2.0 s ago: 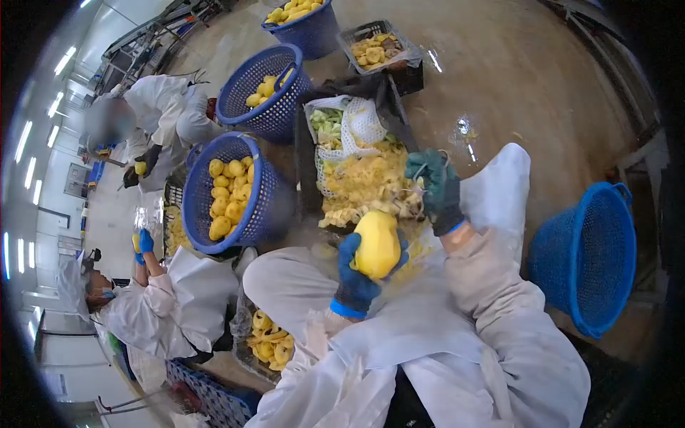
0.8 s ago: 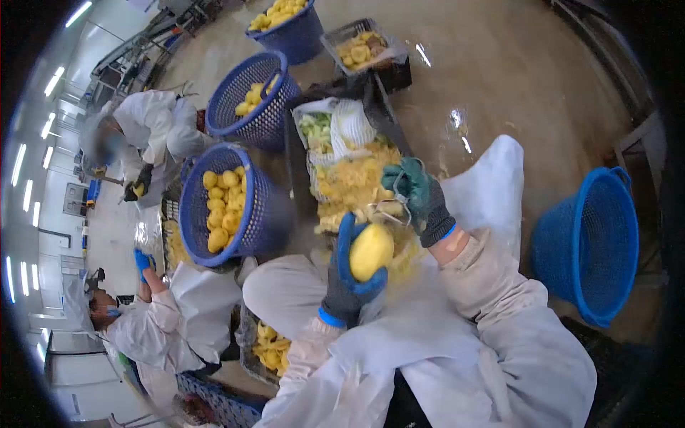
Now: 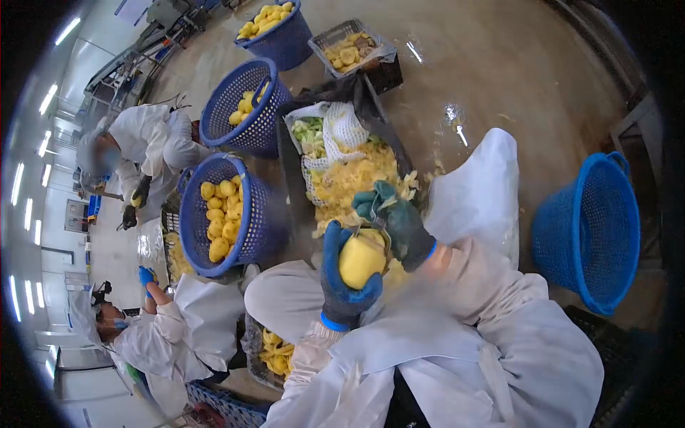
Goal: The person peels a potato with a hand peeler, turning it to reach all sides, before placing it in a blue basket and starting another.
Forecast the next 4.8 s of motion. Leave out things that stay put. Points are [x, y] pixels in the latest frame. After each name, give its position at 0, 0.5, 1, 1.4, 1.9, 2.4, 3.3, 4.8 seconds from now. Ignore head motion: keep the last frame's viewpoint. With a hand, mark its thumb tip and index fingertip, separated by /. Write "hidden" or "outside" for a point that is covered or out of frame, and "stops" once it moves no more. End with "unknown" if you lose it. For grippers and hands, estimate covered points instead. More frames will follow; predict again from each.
large yellow potato: [362, 258] [359, 255] [356, 259] [364, 259] [352, 250] [361, 260] [352, 245] [338, 225]
metal hand peeler: [375, 225] [383, 214] [400, 190] [372, 232] [388, 202] [380, 203] [385, 203] [387, 238]
left hand: [372, 273]/[332, 229] [371, 271]/[328, 228] [332, 258]/[360, 232] [335, 253]/[362, 230] [324, 249]/[351, 228] [331, 257]/[366, 237] [332, 242]/[347, 226] [349, 238]/[318, 204]
right hand: [388, 184]/[376, 186] [393, 172]/[376, 180] [402, 164]/[395, 161] [378, 184]/[371, 183] [397, 167]/[389, 173] [377, 180]/[370, 180] [387, 188]/[381, 183] [388, 189]/[361, 209]

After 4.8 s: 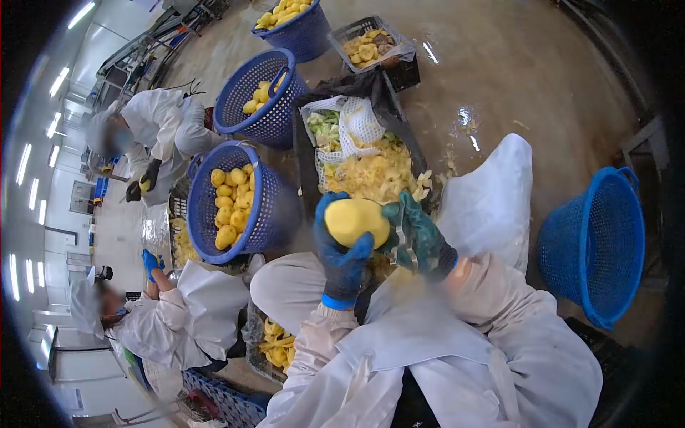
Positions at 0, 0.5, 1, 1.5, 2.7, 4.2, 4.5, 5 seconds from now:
large yellow potato: [356, 223] [391, 250] [389, 255] [389, 249] [383, 246] [367, 243] [353, 253] [344, 249]
metal hand peeler: [405, 239] [398, 232] [414, 219] [389, 218] [401, 214] [405, 196] [412, 188] [382, 176]
left hand: [367, 237]/[336, 199] [386, 260]/[387, 223] [391, 260]/[384, 230] [403, 265]/[381, 233] [397, 259]/[364, 224] [386, 252]/[349, 225] [340, 258]/[351, 226] [322, 242]/[352, 224]
right hand: [408, 188]/[380, 207] [408, 185]/[395, 191] [412, 184]/[393, 190] [395, 181]/[391, 183] [409, 179]/[401, 182] [419, 165]/[410, 168] [432, 154]/[419, 158] [388, 146]/[371, 153]

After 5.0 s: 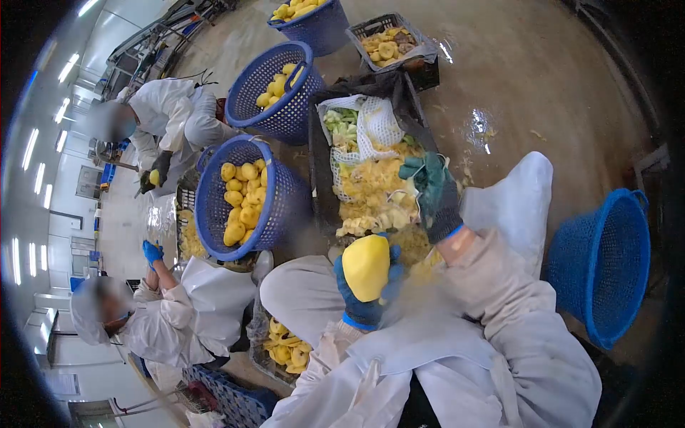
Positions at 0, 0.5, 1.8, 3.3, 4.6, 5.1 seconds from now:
large yellow potato: [366, 266] [338, 206] hidden hidden hidden hidden
metal hand peeler: [412, 195] [432, 184] [416, 197] [399, 229] [427, 209] [424, 215]
left hand: [343, 258]/[376, 241] [311, 200]/[332, 186] [278, 220]/[282, 216] [388, 269]/[393, 243] [411, 284]/[387, 239] [410, 287]/[385, 239]
right hand: [421, 164]/[401, 169] [455, 148]/[442, 153] [417, 160]/[414, 165] [403, 192]/[394, 199] [437, 173]/[423, 182] [431, 177]/[417, 186]

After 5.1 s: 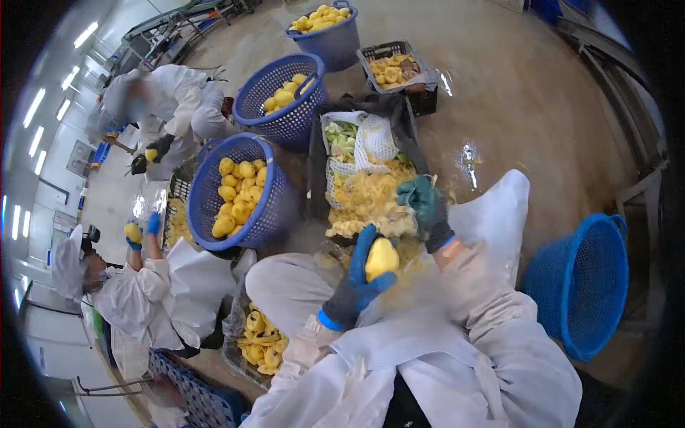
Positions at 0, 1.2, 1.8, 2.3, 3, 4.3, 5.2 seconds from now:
metal hand peeler: [408, 214] [399, 221] [407, 213] [422, 204] [412, 219] [394, 230] [408, 225]
small yellow potato: [381, 260] [382, 242] [381, 240] [377, 242] [378, 240] [376, 235] [375, 244]
left hand: [392, 274]/[371, 231] [365, 244]/[380, 229] [364, 235]/[374, 218] [375, 244]/[367, 213] [360, 234]/[374, 220] [355, 226]/[376, 221] [355, 231]/[383, 220]
right hand: [416, 182]/[404, 189] [428, 188]/[412, 196] [429, 182]/[413, 182] [433, 175]/[419, 183] [434, 185]/[416, 189] [427, 192]/[406, 202] [432, 184]/[409, 194]

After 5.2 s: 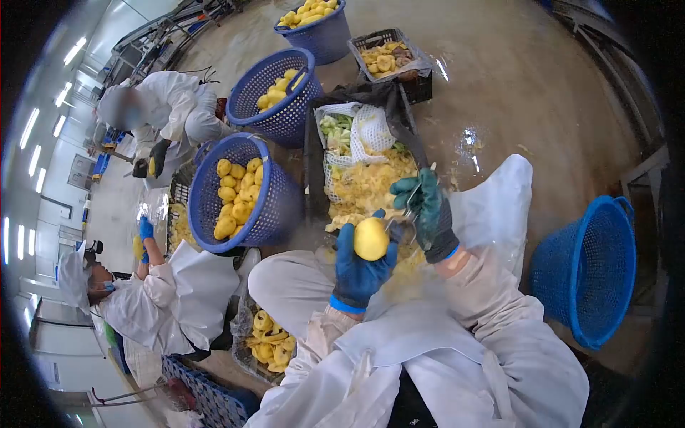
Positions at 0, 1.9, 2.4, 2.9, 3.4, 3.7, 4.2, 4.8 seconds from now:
metal hand peeler: [405, 217] [401, 214] [386, 230] [387, 228] [409, 208] [417, 203] [395, 216] [413, 209]
small yellow potato: [371, 239] [378, 248] [379, 246] [378, 241] [388, 245] [382, 243] [386, 241] [377, 234]
left hand: [350, 226]/[378, 213] [371, 239]/[361, 215] [369, 238]/[372, 222] [357, 232]/[381, 225] [383, 246]/[383, 220] [373, 242]/[381, 223] [363, 232]/[387, 225] [360, 226]/[376, 220]
right hand: [427, 173]/[404, 185] [411, 179]/[395, 190] [403, 193]/[393, 195] [409, 196]/[395, 199] [427, 177]/[413, 184] [425, 182]/[413, 185] stops

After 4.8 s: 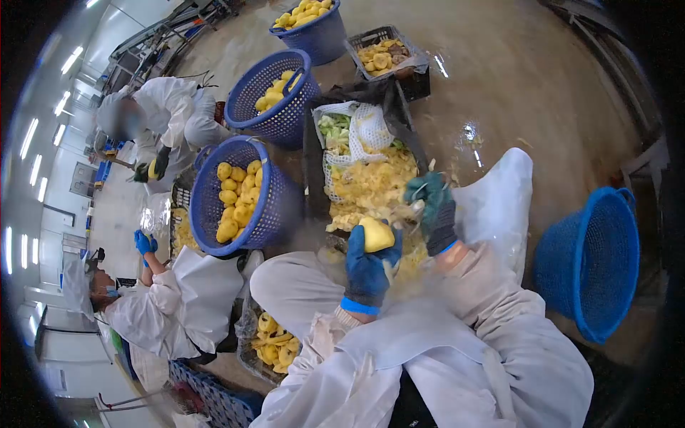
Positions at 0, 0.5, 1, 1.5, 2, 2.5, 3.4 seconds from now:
metal hand peeler: [412, 208] [422, 197] [407, 205] [405, 218] [393, 221] [389, 232] [415, 205]
small yellow potato: [376, 234] [388, 247] [387, 246] [381, 250] [388, 245] [383, 240] [379, 242]
left hand: [358, 227]/[375, 220] [368, 230]/[392, 226] [388, 245]/[374, 221] [386, 256]/[364, 227] [406, 255]/[377, 224] [363, 233]/[375, 225] [361, 232]/[381, 225]
right hand: [426, 179]/[414, 188] [440, 165]/[426, 170] [428, 171]/[412, 177] [420, 175]/[402, 187] [407, 188]/[394, 193] [414, 193]/[400, 200] [426, 181]/[411, 188]

